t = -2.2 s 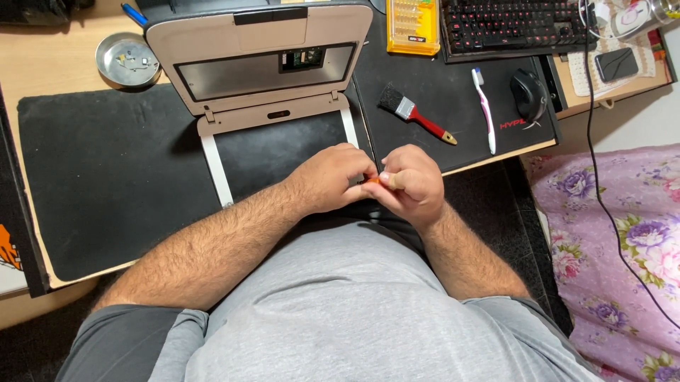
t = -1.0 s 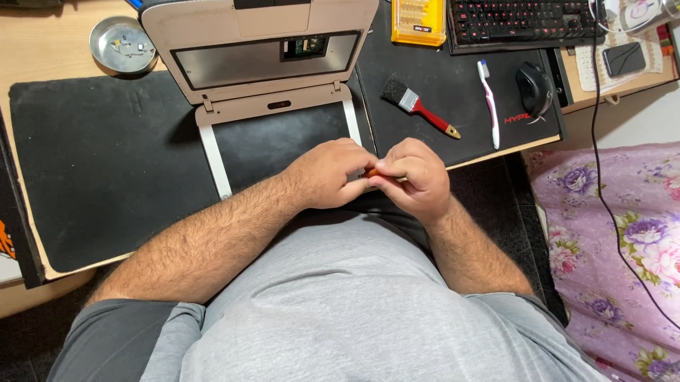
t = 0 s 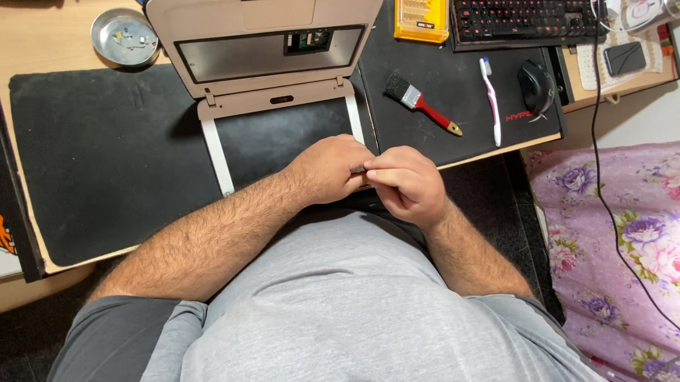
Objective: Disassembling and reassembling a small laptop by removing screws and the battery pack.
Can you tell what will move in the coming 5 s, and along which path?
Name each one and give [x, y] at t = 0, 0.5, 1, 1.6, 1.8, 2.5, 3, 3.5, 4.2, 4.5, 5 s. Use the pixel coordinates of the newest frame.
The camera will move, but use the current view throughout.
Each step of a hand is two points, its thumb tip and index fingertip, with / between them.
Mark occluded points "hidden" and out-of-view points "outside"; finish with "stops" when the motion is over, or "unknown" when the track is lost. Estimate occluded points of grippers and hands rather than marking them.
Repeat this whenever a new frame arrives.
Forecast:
orange-handled screwdriver: [367, 175] [367, 173] [372, 172] [376, 170] [374, 174] [374, 175] [381, 179] [422, 131] [479, 49] [461, 49] [462, 48]
left hand: [377, 178]/[366, 176] [373, 181]/[365, 172] [369, 179]/[369, 165] [365, 172]/[370, 163] [365, 171]/[370, 162] [366, 172]/[369, 164] [365, 173]/[368, 167] [299, 172]/[304, 172] [262, 125]/[264, 130] stops
right hand: [370, 178]/[365, 175] [370, 182]/[363, 163] [368, 178]/[374, 169] [372, 173]/[380, 168] [365, 177]/[371, 172] [365, 180]/[376, 170] [365, 176]/[375, 172] [408, 132]/[426, 127] [484, 45]/[490, 42] [464, 46]/[469, 44] [464, 45]/[469, 43]

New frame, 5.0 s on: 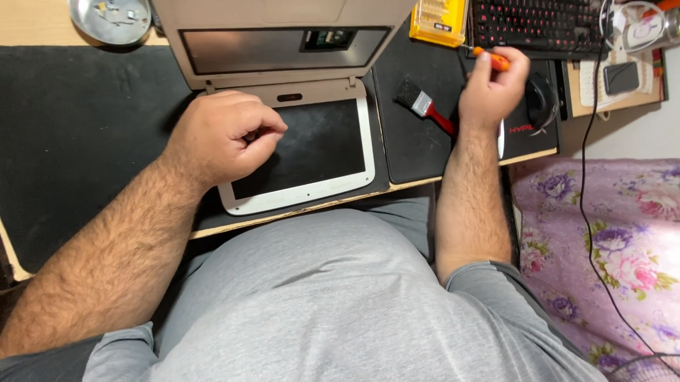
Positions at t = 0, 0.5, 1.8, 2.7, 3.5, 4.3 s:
orange-handled screwdriver: [487, 57] [397, 106] [340, 125] [336, 138] [336, 143] [334, 146]
left hand: [276, 130]/[279, 136] [294, 136]/[298, 111] [283, 120]/[290, 131] [281, 131]/[283, 135] [284, 135]/[283, 137] [286, 137]/[284, 142]
right hand: [489, 54]/[494, 53] [417, 109]/[422, 97] [351, 131]/[357, 118] [344, 142]/[353, 133] [342, 148]/[351, 141] [335, 150]/[345, 145]

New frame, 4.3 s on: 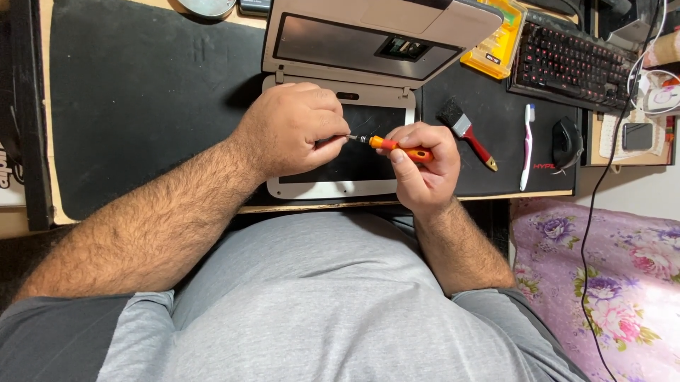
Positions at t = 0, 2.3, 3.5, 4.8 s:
orange-handled screwdriver: [392, 146] [286, 195] [295, 199] [291, 202]
left hand: [345, 130]/[342, 135] [290, 46]/[306, 67] [294, 191]/[292, 195] [297, 187]/[289, 180]
right hand: [393, 151]/[403, 147] [307, 200]/[287, 187] [284, 211]/[295, 196] [282, 222]/[295, 195]

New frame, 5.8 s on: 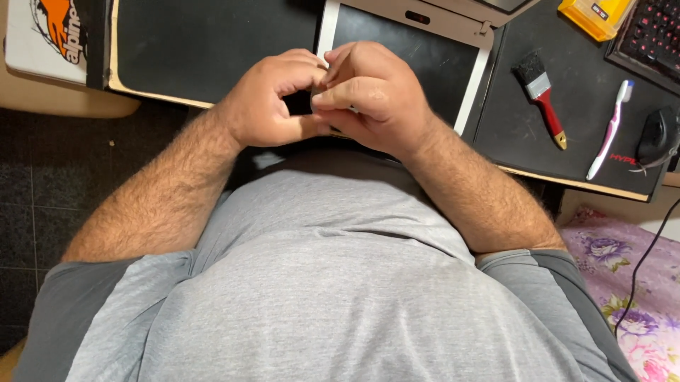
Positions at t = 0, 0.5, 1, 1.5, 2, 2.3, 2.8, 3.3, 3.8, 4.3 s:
orange-handled screwdriver: [322, 106] [328, 111] [333, 104] [327, 112] [327, 102] [328, 95] [359, 103] [387, 110] [414, 116] [608, 109]
dark gray small laptop: [414, 32] [414, 32] [414, 32] [414, 32] [414, 32] [414, 32] [414, 32] [414, 32] [414, 32] [424, 17]
left hand: [342, 127]/[321, 110] [335, 131]/[329, 100] [336, 125]/[333, 100] [335, 128]/[332, 109] [326, 105]/[326, 118] [334, 116]/[328, 103] [301, 81]/[316, 60] [307, 82]/[320, 74] [333, 93]/[332, 85] [340, 88]/[337, 26]
right hand: [315, 115]/[316, 103] [315, 126]/[337, 106] [317, 132]/[341, 102] [314, 120]/[333, 106] [318, 110]/[332, 97] [317, 110]/[321, 77] [314, 109]/[324, 102] [310, 107]/[342, 114] [411, 124]/[422, 119] [606, 120]/[617, 124]

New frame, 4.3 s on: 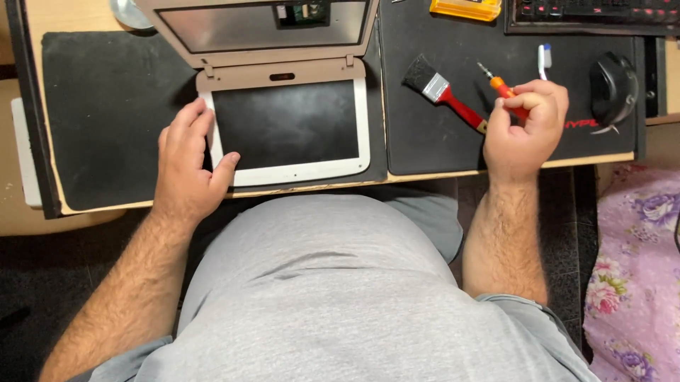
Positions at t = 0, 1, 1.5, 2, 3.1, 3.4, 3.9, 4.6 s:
orange-handled screwdriver: [504, 90] [474, 79] [478, 88] stops
dark gray small laptop: [282, 76] [285, 72] [286, 115] [296, 130] [286, 135] stops
black laptop battery pack: hidden hidden outside outside outside [246, 48] [255, 70] [279, 87]
left hand: [233, 157]/[210, 111] [191, 76]/[116, 9] [179, 82]/[188, 113] [251, 201]/[247, 174] [221, 26]/[215, 7] [186, 15]/outside [219, 40]/[208, 35] [252, 108]/[246, 85]
right hand: [507, 102]/[511, 105] [464, 105]/[475, 98] [460, 143]/[464, 129] [370, 173]/[379, 123] [371, 169]/[367, 148] [353, 121]/[355, 90] [300, 81]/[291, 31] [316, 104]/[308, 66]

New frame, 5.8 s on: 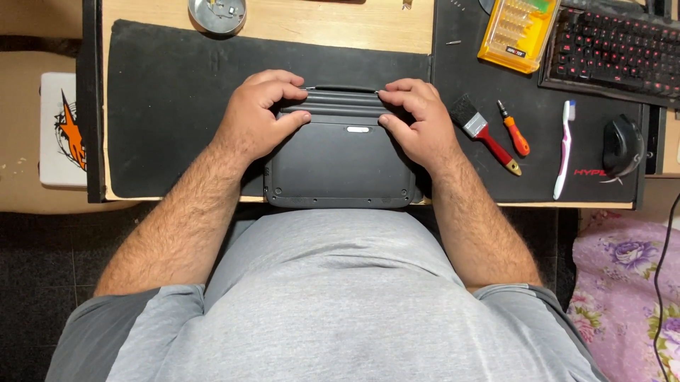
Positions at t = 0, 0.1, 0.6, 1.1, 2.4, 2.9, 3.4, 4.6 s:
dark gray small laptop: [340, 149] [339, 150] [339, 149] [338, 152] [244, 137] [243, 180] [281, 141] [464, 134]
white laptop with orange star sticker: [63, 129] [63, 129] [63, 129] [63, 129] [63, 129] [63, 129] [72, 141] hidden
left hand: [308, 115]/[306, 96] [309, 117]/[305, 99] [317, 112]/[312, 89] [315, 111]/[311, 91] [301, 235]/[216, 139] [106, 257]/[140, 233] [85, 166]/[66, 187] unknown
right hand: [382, 117]/[380, 96] [379, 118]/[380, 101] [368, 128]/[364, 97] [370, 126]/[367, 95] [300, 242]/[293, 141] [285, 206]/[271, 173] [317, 188]/[322, 148] [477, 208]/[490, 154]

